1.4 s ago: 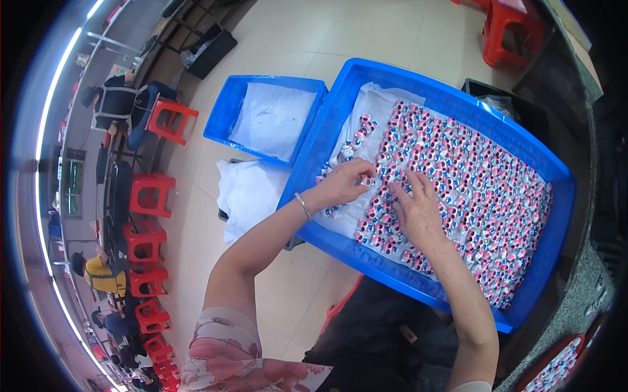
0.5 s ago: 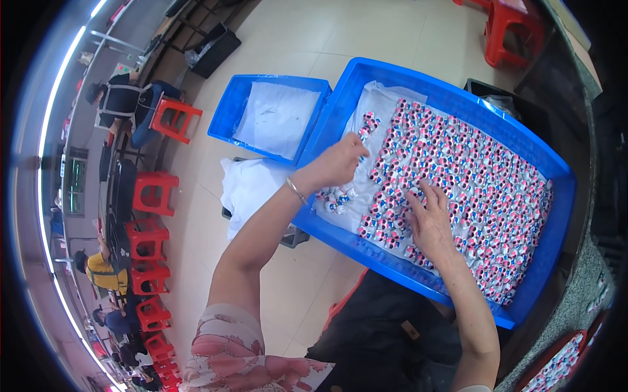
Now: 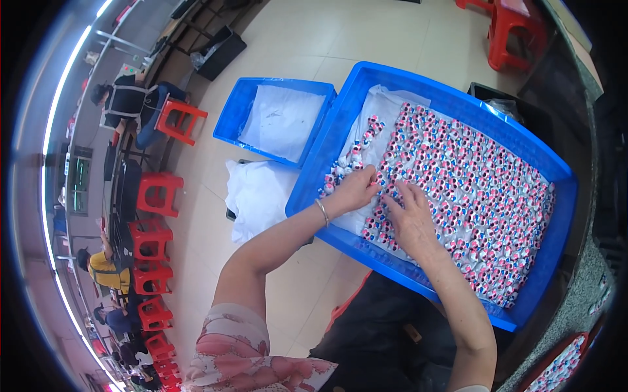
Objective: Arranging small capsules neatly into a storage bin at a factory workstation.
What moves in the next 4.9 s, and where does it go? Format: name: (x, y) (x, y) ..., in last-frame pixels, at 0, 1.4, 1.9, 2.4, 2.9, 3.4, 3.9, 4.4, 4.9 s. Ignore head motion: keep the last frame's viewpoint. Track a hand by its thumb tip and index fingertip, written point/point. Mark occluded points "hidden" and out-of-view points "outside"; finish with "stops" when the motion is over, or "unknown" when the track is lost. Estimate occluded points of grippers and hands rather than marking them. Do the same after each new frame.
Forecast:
left hand: (380, 189)/(371, 182) (367, 200)/(362, 187) (359, 204)/(358, 190) (359, 213)/(361, 202) (355, 213)/(359, 206) (343, 199)/(351, 196) (352, 224)/(362, 213) (338, 212)/(351, 207) (337, 203)/(346, 196)
right hand: (396, 214)/(389, 197) (404, 225)/(405, 204) (407, 226)/(408, 208) (406, 228)/(406, 210) (380, 227)/(369, 215) (381, 223)/(371, 209) (381, 230)/(369, 218) (367, 233)/(354, 229) (385, 228)/(372, 218)

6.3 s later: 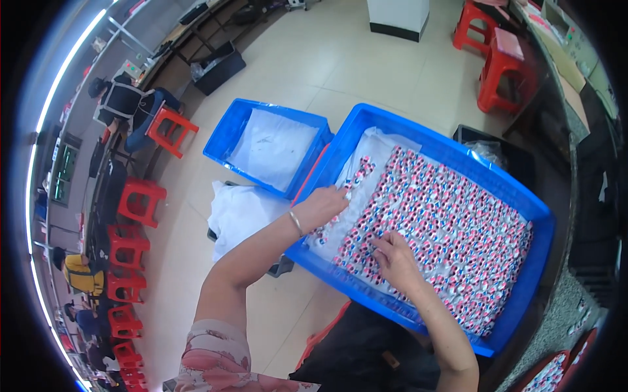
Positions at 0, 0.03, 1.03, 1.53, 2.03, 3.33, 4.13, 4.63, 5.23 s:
small pink, white and blue capsule: (347, 195) (349, 194) (386, 141) stops
left hand: (334, 208)/(343, 202) (335, 207)/(344, 201) (383, 144)/(386, 139) (367, 165)/(372, 162) (375, 162)/(378, 156) (377, 158)/(376, 157) (369, 173)/(372, 163) (369, 169)/(376, 161) (368, 182)/(375, 175)
right hand: (379, 255)/(374, 243) (379, 254)/(374, 242) (397, 164)/(389, 149) (407, 163)/(399, 148) (414, 174)/(405, 157) (395, 176)/(384, 158) (412, 185)/(402, 168) (392, 185)/(381, 170) (404, 197)/(393, 179)

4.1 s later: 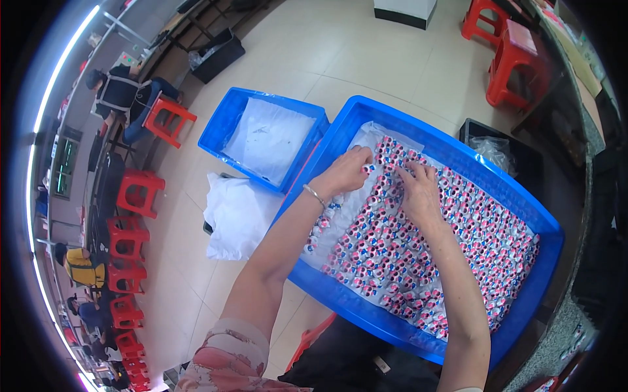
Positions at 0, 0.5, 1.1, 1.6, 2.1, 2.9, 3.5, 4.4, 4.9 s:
small pink, white and blue capsule: hidden hidden hidden hidden hidden hidden hidden (341, 204) (355, 201)
left hand: (364, 173)/(368, 162) (364, 169)/(372, 161) (362, 184)/(370, 176) (348, 176)/(354, 168) (355, 188)/(357, 180) (361, 185)/(360, 183) (337, 202)/(341, 196) (337, 208)/(340, 199) (331, 214)/(338, 206)
right hand: (410, 189)/(400, 170) (388, 187)/(378, 171) (401, 202)/(389, 182) (380, 198)/(372, 179) (394, 199)/(384, 177) (379, 205)/(367, 190) (381, 207)/(367, 192) (385, 215)/(370, 197) (397, 230)/(382, 210)

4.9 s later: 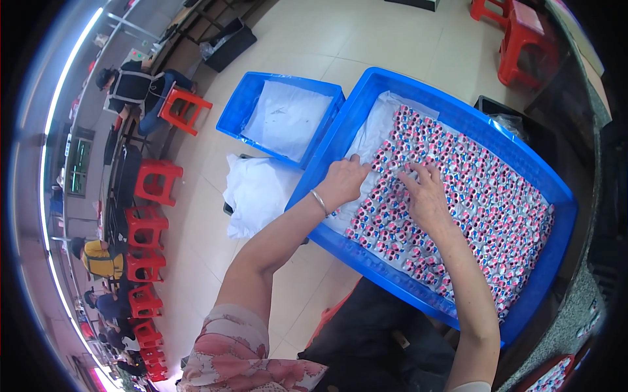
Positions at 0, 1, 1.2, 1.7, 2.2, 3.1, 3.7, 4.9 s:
left hand: (352, 181)/(360, 173) (357, 169)/(362, 164) (346, 190)/(350, 185) (346, 189)/(354, 179) (359, 193)/(366, 183) (330, 199)/(339, 195) (352, 194)/(358, 187) (363, 190)/(352, 183)
right hand: (417, 194)/(403, 175) (411, 203)/(401, 187) (410, 203)/(402, 189) (418, 211)/(409, 194) (408, 214)/(400, 197) (412, 217)/(400, 199) (410, 227)/(402, 210) (401, 231)/(395, 215)

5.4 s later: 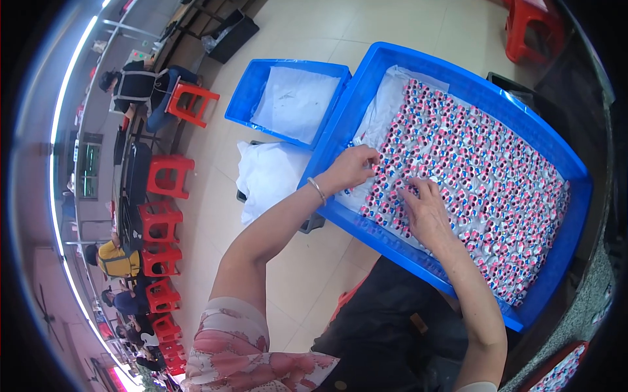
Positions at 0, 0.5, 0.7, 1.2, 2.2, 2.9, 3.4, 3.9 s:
left hand: (374, 174)/(376, 164) (349, 174)/(360, 170) (346, 175)/(358, 173) (352, 175)/(362, 172) (353, 178)/(356, 173) (362, 185)/(349, 178) (344, 188)/(345, 184) (341, 192)/(347, 187)
right hand: (410, 208)/(403, 191) (418, 207)/(411, 188) (421, 210)/(414, 192) (421, 211)/(414, 193) (385, 195)/(375, 180) (408, 208)/(398, 188) (406, 208)/(401, 190) (408, 211)/(402, 194)

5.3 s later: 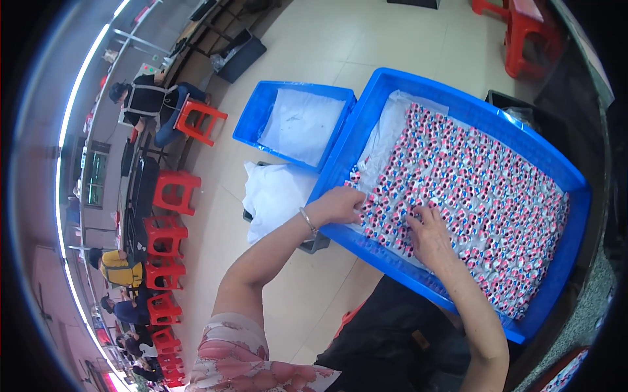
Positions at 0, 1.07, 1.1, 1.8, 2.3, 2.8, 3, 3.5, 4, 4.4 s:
small pink, white and blue capsule: hidden hidden hidden hidden hidden (387, 123) (394, 111) stops
left hand: (358, 214)/(353, 205) (398, 111)/(404, 101) (398, 110)/(404, 101) (389, 110)/(393, 98) (358, 186)/(358, 185) (384, 129)/(383, 121) (394, 115)/(392, 108) (355, 183)/(354, 183) (376, 139)/(385, 130) (383, 134)/(390, 127)
right hand: (415, 235)/(410, 218) (421, 230)/(416, 214) (421, 230)/(416, 214) (411, 125)/(401, 111) (441, 147)/(429, 127) (460, 187)/(452, 164) (460, 201)/(453, 177) (463, 216)/(457, 193) (453, 233)/(452, 211) (470, 242)/(469, 218)

